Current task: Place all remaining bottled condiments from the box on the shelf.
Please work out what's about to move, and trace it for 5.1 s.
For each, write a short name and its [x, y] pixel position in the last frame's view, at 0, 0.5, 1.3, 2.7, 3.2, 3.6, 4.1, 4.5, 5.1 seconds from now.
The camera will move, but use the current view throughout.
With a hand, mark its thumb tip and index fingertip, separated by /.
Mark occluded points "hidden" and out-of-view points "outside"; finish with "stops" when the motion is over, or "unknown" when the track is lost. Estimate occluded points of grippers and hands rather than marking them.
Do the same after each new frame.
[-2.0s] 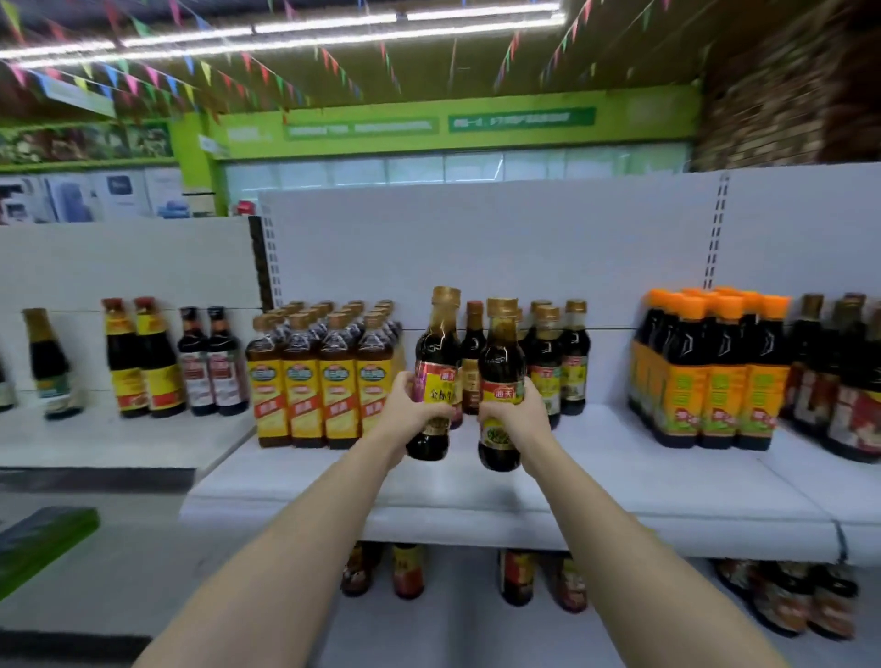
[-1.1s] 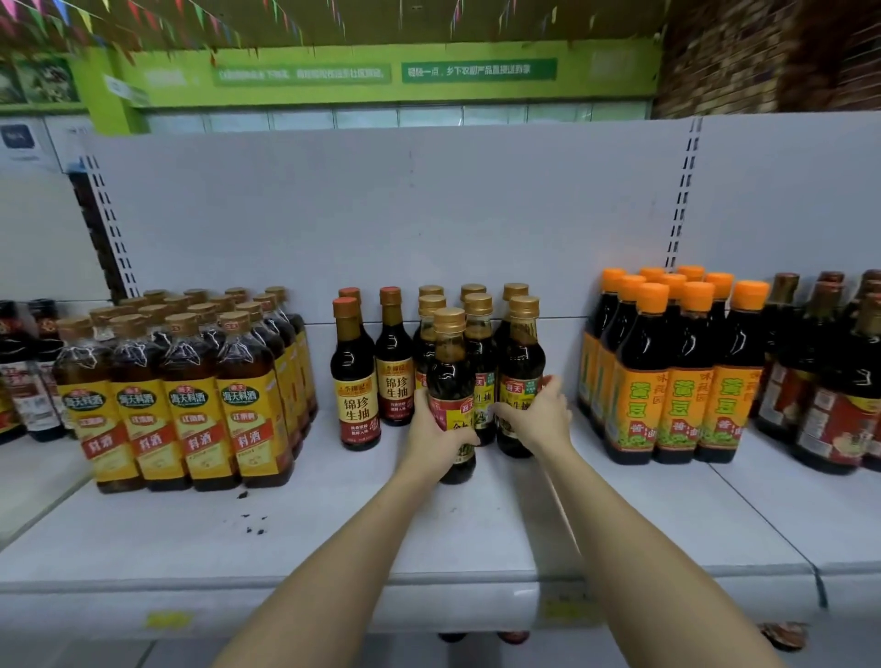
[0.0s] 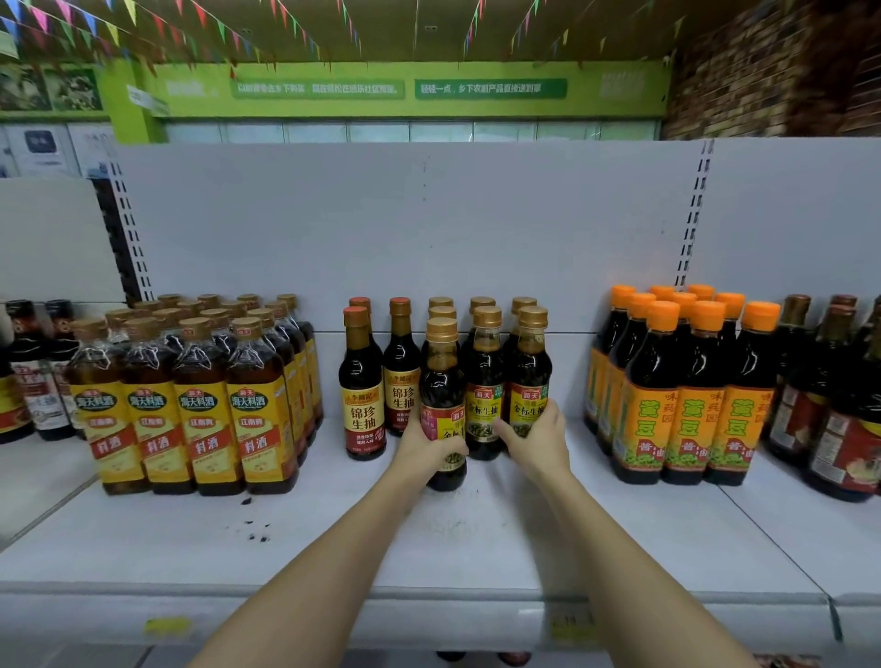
left hand: [466, 451]/[447, 408] [473, 447]/[442, 405] [470, 354]/[451, 336] [464, 375]/[420, 364] [473, 370]/[423, 363] [480, 416]/[434, 382] [478, 420]/[436, 389] [460, 455]/[434, 421] [395, 470]/[396, 460]
right hand: [494, 419]/[541, 400] [499, 413]/[536, 402] [477, 354]/[529, 310] [487, 390]/[491, 371] [444, 414]/[457, 393] [521, 428]/[542, 404] [493, 442]/[516, 417] [487, 458]/[497, 448] [458, 473]/[457, 466]

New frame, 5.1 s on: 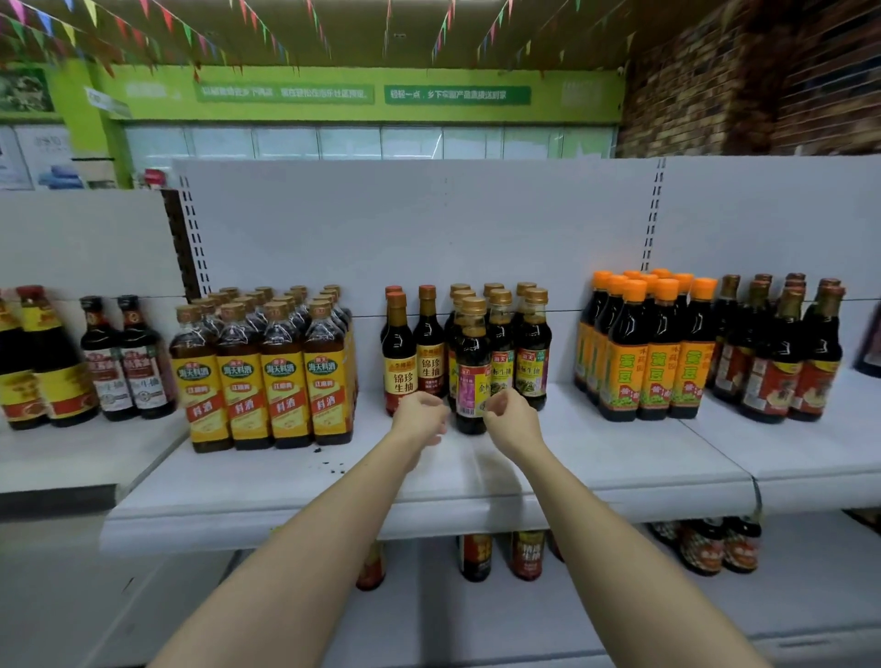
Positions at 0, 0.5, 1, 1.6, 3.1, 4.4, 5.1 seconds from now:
left hand: [443, 414]/[441, 408] [466, 377]/[473, 383] [466, 366]/[467, 378] [467, 362]/[459, 373] [327, 586]/[340, 614] outside outside
right hand: [493, 411]/[491, 407] [490, 419]/[488, 389] [477, 399]/[485, 392] [470, 393]/[485, 385] [365, 583]/[377, 625] outside outside

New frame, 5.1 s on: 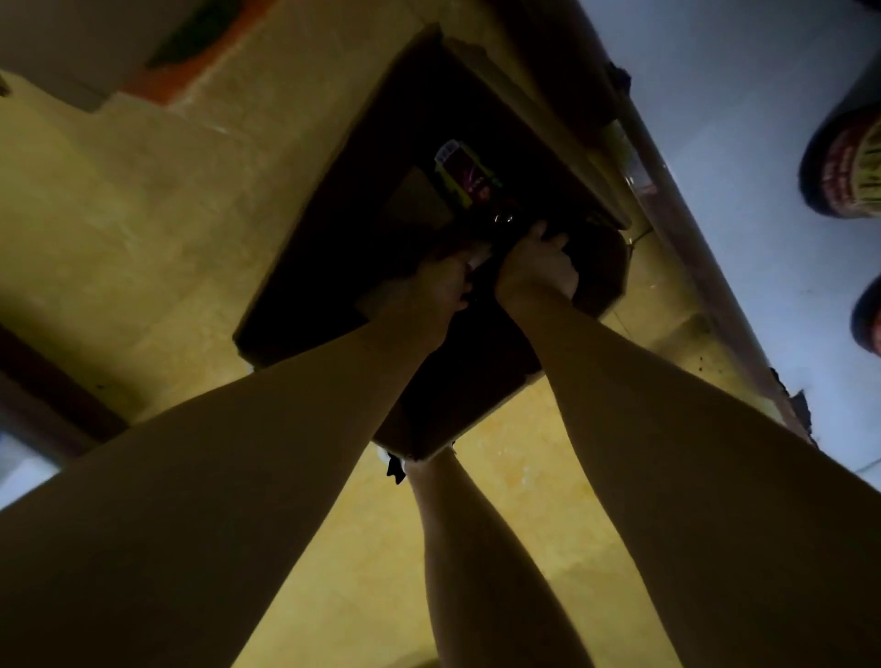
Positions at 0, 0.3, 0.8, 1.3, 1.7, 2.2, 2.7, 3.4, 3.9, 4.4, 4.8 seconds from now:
gold-capped soy sauce bottle: [479, 190] [460, 231] hidden hidden hidden hidden hidden hidden hidden hidden hidden
left hand: [473, 256]/[482, 260] [426, 279]/[423, 282] unknown
right hand: [510, 255]/[547, 221] [464, 260]/[482, 292] unknown

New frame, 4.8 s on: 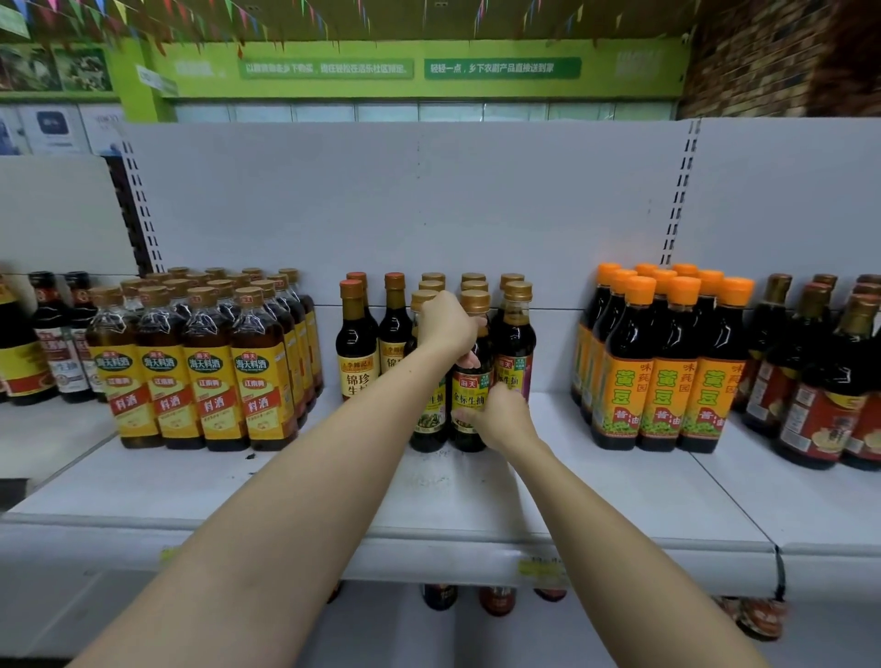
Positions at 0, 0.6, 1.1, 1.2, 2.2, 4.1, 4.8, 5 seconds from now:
left hand: [486, 319]/[465, 316] [412, 372]/[412, 369] [320, 524]/[326, 529] [315, 572]/[318, 586] outside outside outside outside
right hand: [453, 410]/[483, 400] [438, 426]/[458, 404] [351, 537]/[351, 541] [343, 595]/[342, 603] outside outside outside outside

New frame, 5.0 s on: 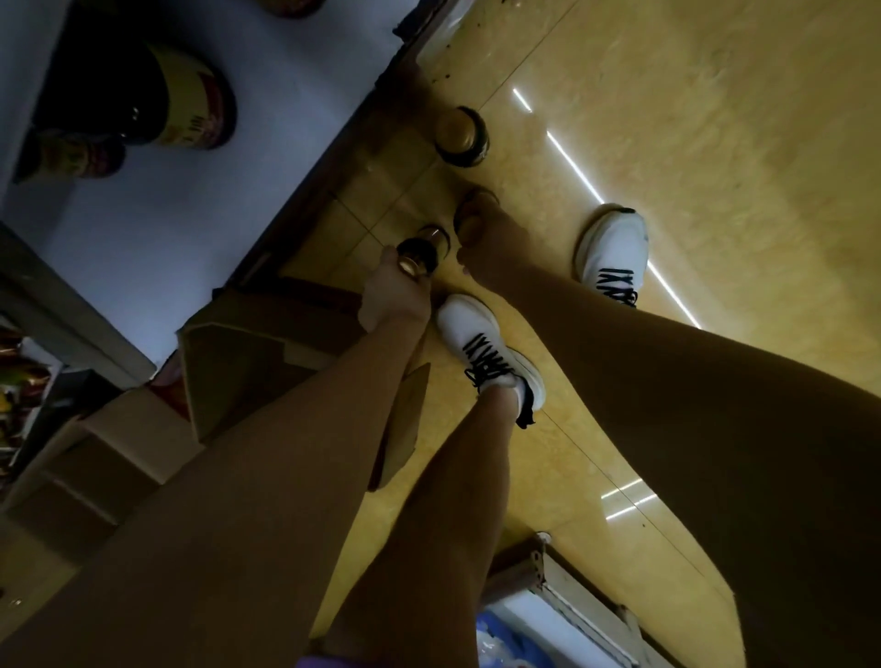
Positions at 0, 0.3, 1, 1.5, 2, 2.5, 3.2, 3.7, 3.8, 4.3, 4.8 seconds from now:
gold-capped soy sauce bottle: [423, 251] [437, 274] hidden hidden hidden hidden hidden hidden hidden hidden hidden
gold-capped soy sauce bottle: [475, 218] [495, 268] [561, 235] hidden hidden hidden hidden hidden hidden hidden hidden
left hand: [426, 276]/[398, 256] [440, 300]/[417, 294] unknown
right hand: [466, 249]/[469, 218] [498, 328]/[489, 291] unknown

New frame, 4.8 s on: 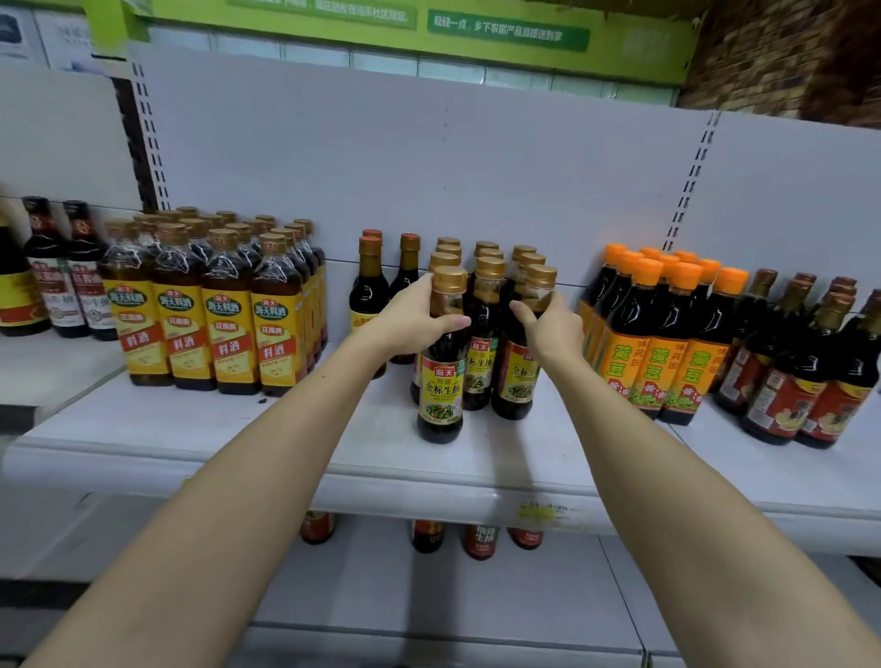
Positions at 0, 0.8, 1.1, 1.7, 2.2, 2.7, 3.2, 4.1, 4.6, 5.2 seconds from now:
gold-capped soy sauce bottle: outside outside outside outside outside outside outside outside [654, 666] [588, 406]
left hand: [471, 316]/[462, 286] [438, 354]/[414, 351] [501, 425]/[490, 440] outside outside outside outside outside [765, 602]/[707, 596] [575, 347]/[549, 355]
right hand: [517, 298]/[536, 302] [515, 388]/[513, 383] [518, 418]/[513, 428] outside outside outside outside outside outside/[676, 591] [584, 419]/[607, 349]

